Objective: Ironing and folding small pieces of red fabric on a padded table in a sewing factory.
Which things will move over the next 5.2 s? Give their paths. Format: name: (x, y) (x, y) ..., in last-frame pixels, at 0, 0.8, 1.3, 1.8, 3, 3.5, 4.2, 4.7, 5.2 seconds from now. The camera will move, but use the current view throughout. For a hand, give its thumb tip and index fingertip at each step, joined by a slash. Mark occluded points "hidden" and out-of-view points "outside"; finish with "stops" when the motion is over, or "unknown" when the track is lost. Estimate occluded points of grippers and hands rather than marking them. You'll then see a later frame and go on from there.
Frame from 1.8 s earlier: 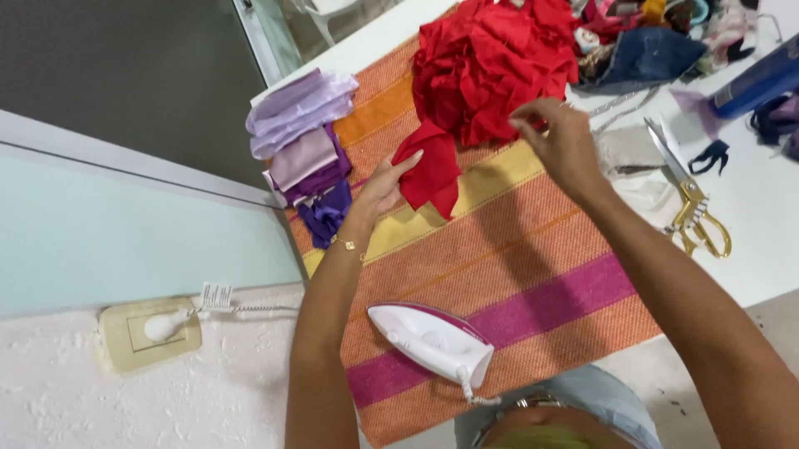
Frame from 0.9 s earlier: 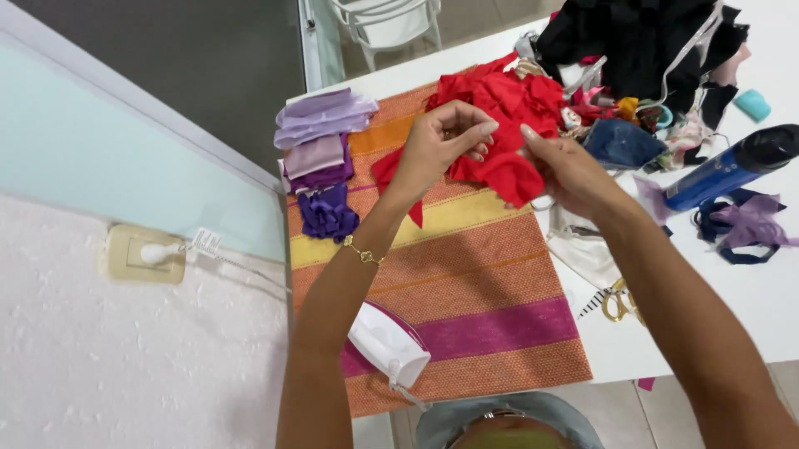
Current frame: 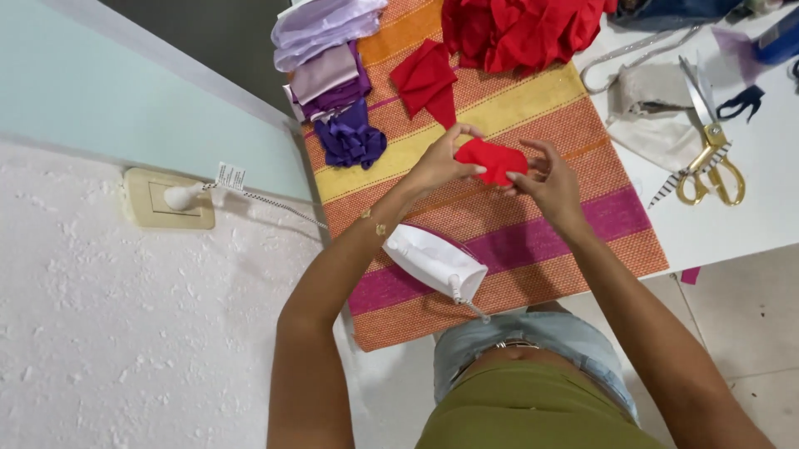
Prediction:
white and magenta iron: (433, 262) (437, 256) (490, 186) (505, 198) (604, 208) (609, 207) (613, 212) (613, 212) (606, 209)
small oval red fabric scrap: (492, 161) (484, 193) (484, 193) (484, 193) (406, 46) (427, 76) stops
jagged red fabric scrap with thin tail: hidden hidden hidden hidden hidden hidden (582, 46) (452, 241) (483, 230)
left hand: (486, 171)/(481, 133) (337, 116)/(345, 104) (393, 210)/(380, 196) (386, 209)/(377, 196) (422, 45)/(425, 30) outside (621, 19)/outside (449, 230)/(457, 214) (461, 209)/(447, 194)
right hand: (506, 179)/(520, 141) (426, 263)/(441, 255) (472, 184)/(496, 196) (494, 202)/(520, 207) (599, 208)/(621, 226) (597, 210)/(615, 226) (595, 103)/(677, 24) (498, 248)/(488, 250) (599, 207)/(640, 184)

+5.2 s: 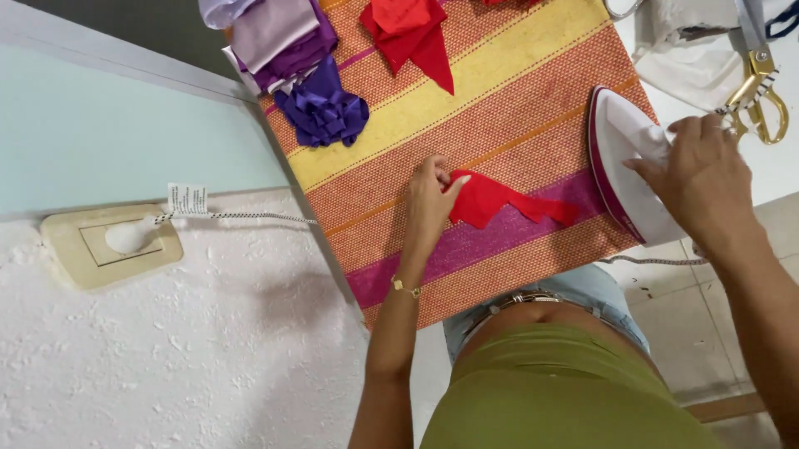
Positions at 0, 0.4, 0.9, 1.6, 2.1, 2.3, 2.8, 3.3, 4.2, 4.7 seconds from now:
white and magenta iron: (639, 166) (622, 193) (556, 234) (543, 195) (535, 214) (518, 209) (458, 190) (475, 188) (651, 200) (653, 176)
jagged red fabric scrap with thin tail: (493, 200) (495, 195) (470, 197) (471, 190) (464, 192) (452, 193) (441, 206) (448, 200) (524, 194) (493, 160)
left hand: (467, 178)/(447, 162) (464, 183)/(450, 185) (449, 189)/(446, 187) (438, 191)/(435, 192) (445, 188)/(442, 187) (433, 192)/(418, 172) (377, 211)/(359, 198) (383, 201)/(381, 192) (546, 212)/(538, 207) (487, 140)/(485, 148)
right hand: (631, 164)/(679, 133) (612, 194)/(630, 191) (538, 240)/(553, 232) (526, 188)/(553, 189) (522, 222)/(547, 218) (500, 217)/(521, 206) (435, 195)/(464, 188) (451, 193)/(484, 187) (632, 190)/(664, 226) (635, 175)/(665, 202)

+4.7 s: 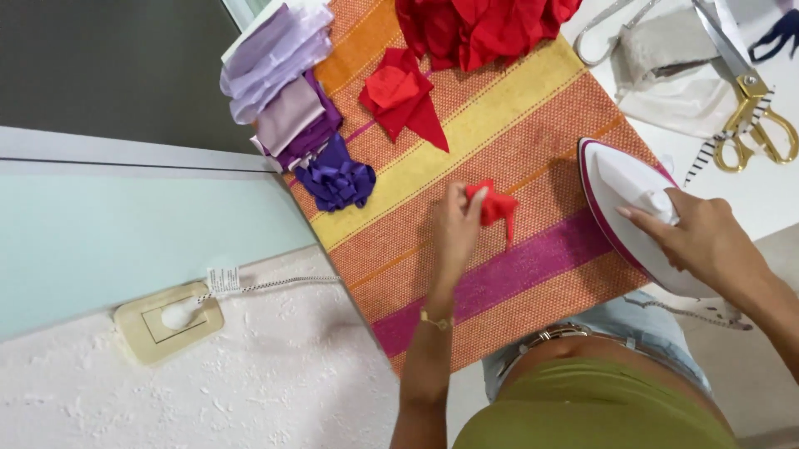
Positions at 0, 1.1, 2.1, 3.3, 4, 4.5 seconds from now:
white and magenta iron: (642, 215) (651, 189) (623, 195) (623, 195) (602, 229) (497, 260)
jagged red fabric scrap with thin tail: (494, 205) (399, 95) (399, 95) (399, 95) (399, 95) hidden
long red fabric strip: hidden hidden (449, 267) (472, 258) (460, 258) (441, 270)
left hand: (480, 192)/(480, 199) outside (322, 269)/(325, 266) (474, 251)/(465, 246) (468, 253)/(446, 253) (431, 284)/(425, 276)
right hand: (626, 214)/(664, 237) (608, 191)/(629, 193) (548, 267)/(536, 254) (560, 205)/(543, 198) (593, 222)/(618, 227) (492, 271)/(521, 259)

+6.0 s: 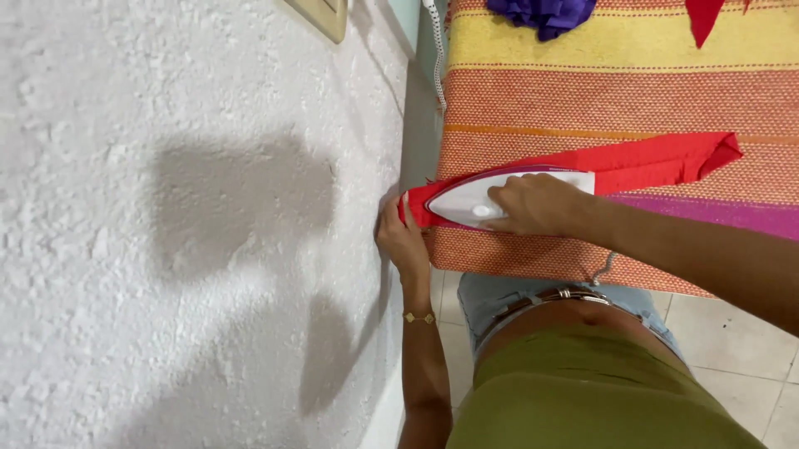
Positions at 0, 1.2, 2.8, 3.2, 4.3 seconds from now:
white and magenta iron: (506, 200) (630, 194) hidden (705, 202) (637, 237)
long red fabric strip: (581, 168) (539, 183) (741, 173) (737, 157) (722, 173)
left hand: (407, 198)/(403, 199) (404, 195)/(398, 183) outside (531, 183)/(505, 184) (498, 183)/(507, 164)
right hand: (486, 227)/(505, 207) (610, 193)/(627, 193) unknown

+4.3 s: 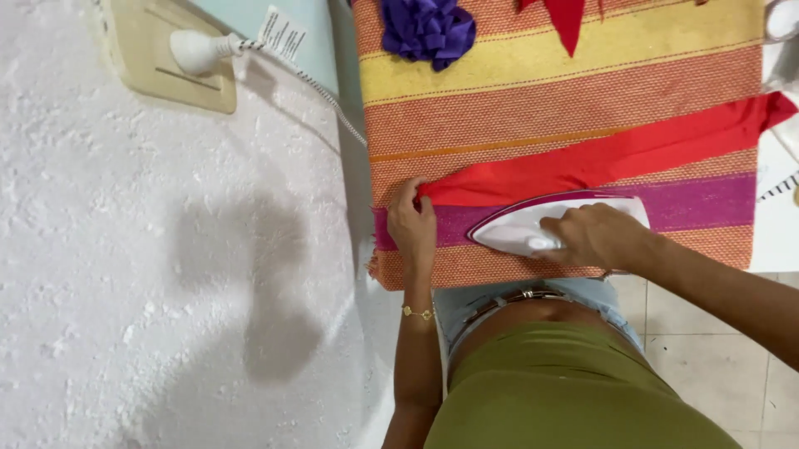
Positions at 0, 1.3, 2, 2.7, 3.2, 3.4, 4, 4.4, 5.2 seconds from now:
long red fabric strip: (605, 160) (582, 156) (622, 127) outside outside outside stops
triangular red fabric scrap with tail: hidden hidden hidden hidden hidden outside outside outside (686, 163)
left hand: (423, 198)/(426, 180) (381, 163)/(380, 153) (596, 109)/(599, 82) outside outside outside outside outside (701, 154)/(723, 124)
right hand: (538, 258)/(552, 237) (787, 138)/(788, 136) (698, 121)/(679, 106) (568, 2)/outside outside outside outside outside (692, 163)/(685, 156)

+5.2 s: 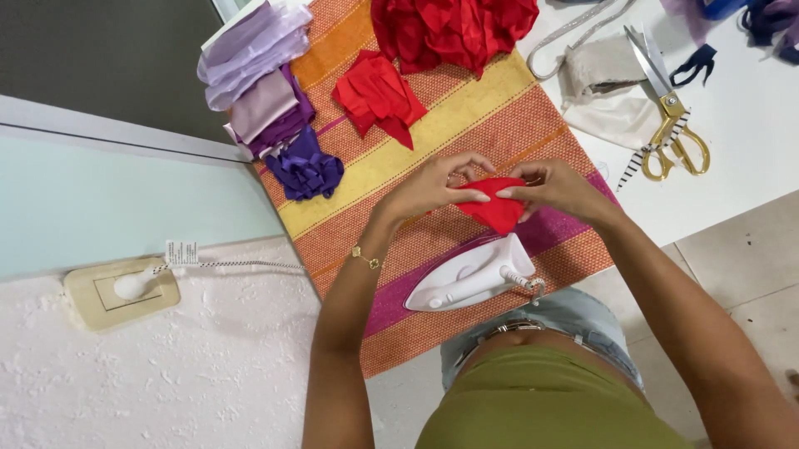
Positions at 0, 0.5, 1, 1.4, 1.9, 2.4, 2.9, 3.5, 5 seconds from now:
white and magenta iron: (474, 277) (467, 278) (555, 216) (510, 201) (489, 184) (510, 179) (573, 199) (533, 181) (551, 186)
triangular red fabric scrap with tail: (494, 203) (494, 189) (477, 190) (447, 186) (450, 191) (474, 195) (474, 180) (386, 71) (381, 89)
left hand: (484, 201)/(492, 173) (465, 188)/(466, 175) (456, 187)/(459, 181) (437, 172)/(430, 157) (405, 174)/(398, 164) (416, 180)/(413, 169) (466, 169)/(456, 172) (401, 66)/(403, 62) (485, 8)/outside
right hand: (507, 198)/(506, 192) (468, 302)/(460, 269) (543, 225)/(559, 218) (496, 206)/(521, 194) (472, 190)/(498, 182) (492, 181)/(522, 177) (559, 187)/(592, 203) (516, 174)/(540, 178) (551, 134)/(566, 117)

